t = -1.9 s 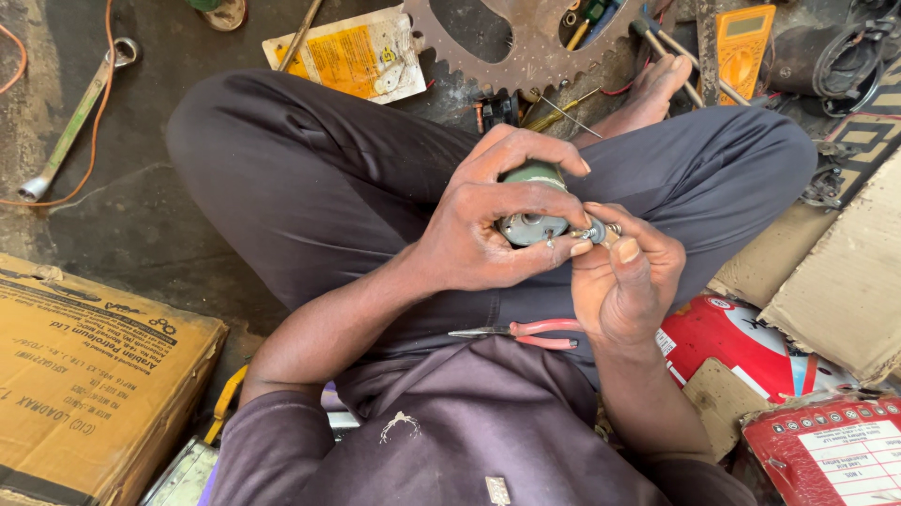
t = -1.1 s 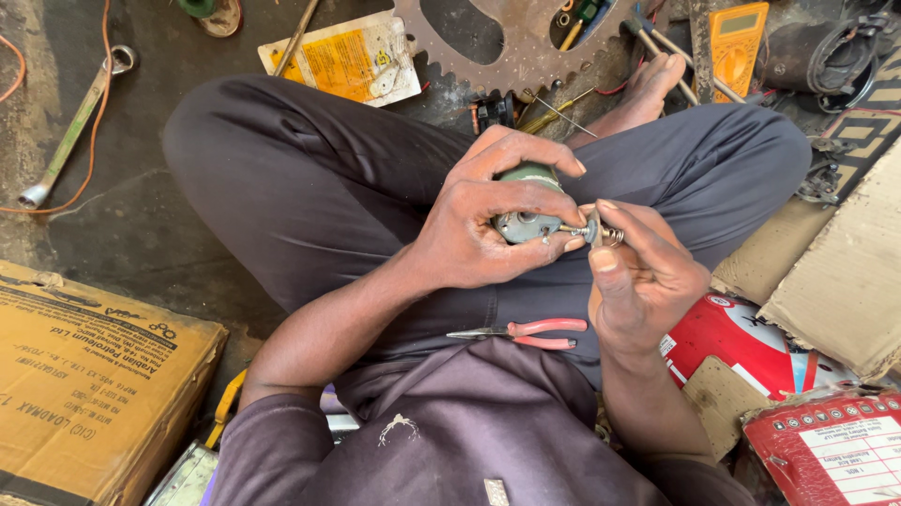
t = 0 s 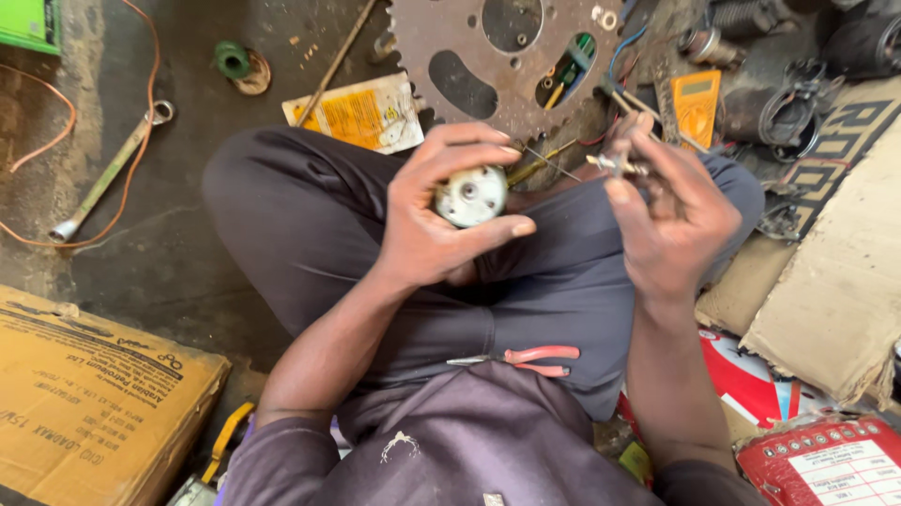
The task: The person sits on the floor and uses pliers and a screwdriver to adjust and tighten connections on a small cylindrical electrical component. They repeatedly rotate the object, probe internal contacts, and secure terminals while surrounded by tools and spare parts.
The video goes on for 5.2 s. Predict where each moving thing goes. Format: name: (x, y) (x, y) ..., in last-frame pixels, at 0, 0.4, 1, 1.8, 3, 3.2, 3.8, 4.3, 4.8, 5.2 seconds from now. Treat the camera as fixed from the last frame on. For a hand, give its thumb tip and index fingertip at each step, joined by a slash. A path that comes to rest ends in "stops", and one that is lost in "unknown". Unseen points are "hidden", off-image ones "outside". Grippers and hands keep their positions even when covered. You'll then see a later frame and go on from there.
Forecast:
green cylindrical solenoid: (472, 195) (431, 155) (445, 156) (482, 200) (527, 284) (527, 279) (523, 256) (516, 240) (505, 255) (510, 249)
copper contact plunger with spring: (617, 164) (549, 83) (528, 45) (519, 52) stops
red-handled needle-nose pliers: (508, 358) (508, 358) (508, 358) (508, 358) (508, 358) (508, 358) (508, 358) (495, 359) (507, 359) (612, 359)
left hand: (522, 227)/(508, 159) (464, 182)/(448, 96) (466, 185)/(438, 88) (506, 234)/(483, 113) (524, 325)/(553, 190) (527, 322)/(551, 189) (528, 292)/(528, 171) (523, 274)/(526, 180) (530, 304)/(537, 234) (523, 283)/(535, 226)
right hand: (611, 176)/(638, 134) (536, 107)/(565, 50) (534, 81)/(536, 14) (582, 150)/(591, 102) (630, 223)/(610, 227) (565, 302)/(569, 260) (585, 264)/(597, 247) (507, 377)/(514, 355) (546, 382)/(530, 340) (596, 381)/(594, 377)

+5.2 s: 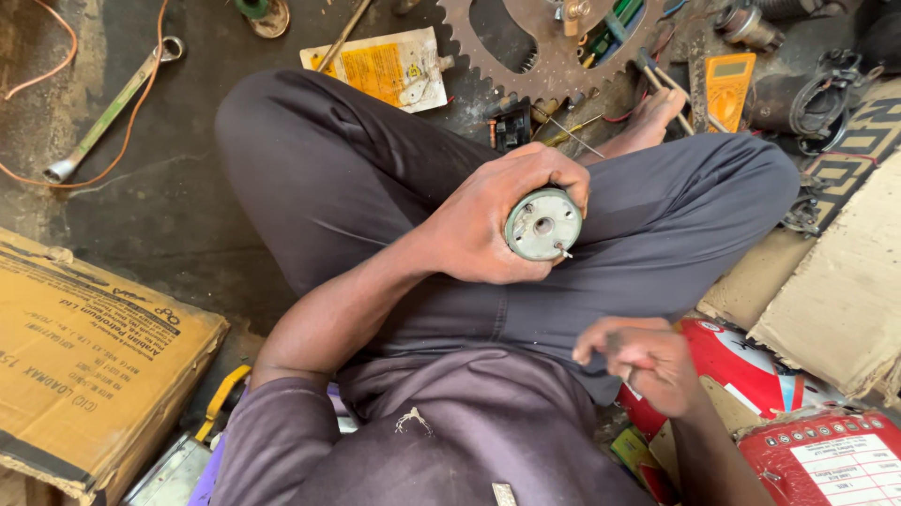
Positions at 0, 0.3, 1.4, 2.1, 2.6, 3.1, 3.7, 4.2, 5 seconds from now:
green cylindrical solenoid: (543, 225) (544, 220) (534, 222) (498, 261) (527, 204) (540, 160) (524, 159) (532, 169) (598, 157)
red-handled needle-nose pliers: (631, 346) (644, 254) (593, 234) (552, 277) (585, 223) (606, 170) (725, 148) (673, 143) (638, 143)
left hand: (554, 261)/(573, 202) (552, 255)/(574, 199) (570, 270)/(563, 224) (523, 299)/(527, 273) (560, 250)/(551, 224) (595, 199)/(570, 178) (585, 187)/(558, 177) (560, 205)/(553, 105) (625, 189)/(625, 144)
right hand: (611, 368)/(609, 363) (635, 285)/(624, 249) (594, 246)/(602, 231) (571, 290)/(561, 290) (602, 234)/(594, 234) (612, 185)/(607, 180) (629, 169)/(619, 134) (600, 191)/(600, 150) (558, 194)/(565, 175)

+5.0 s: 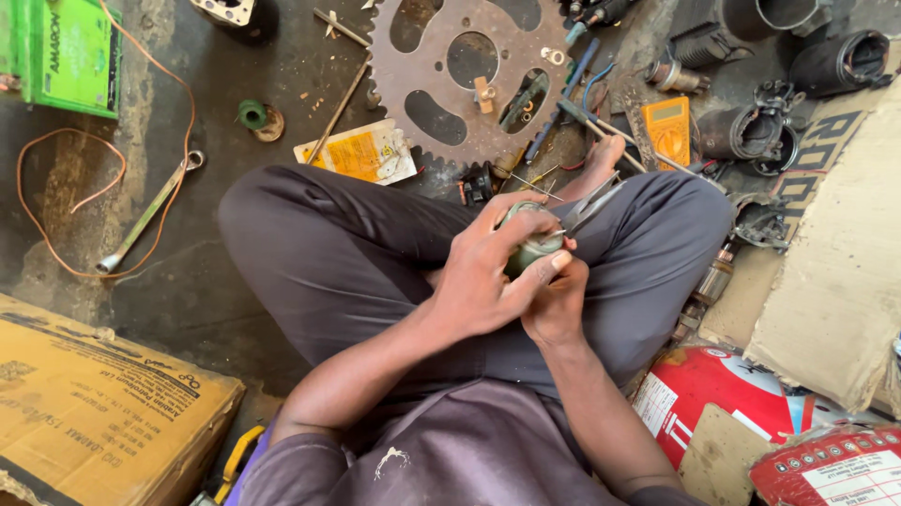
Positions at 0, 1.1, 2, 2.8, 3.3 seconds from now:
green cylindrical solenoid: (532, 239) (502, 239) (478, 235) (481, 245) (473, 226)
red-handled needle-nose pliers: (574, 219) (637, 250) (287, 400) (589, 222) (568, 256)
left hand: (559, 263)/(552, 226) (532, 277)/(529, 255) (505, 257)/(502, 242) (500, 249)/(491, 220) (497, 247)/(491, 220)
right hand: (520, 265)/(526, 248) (565, 275)/(573, 245) (589, 342)/(571, 304) (563, 327)/(529, 270) (569, 271)/(572, 249)

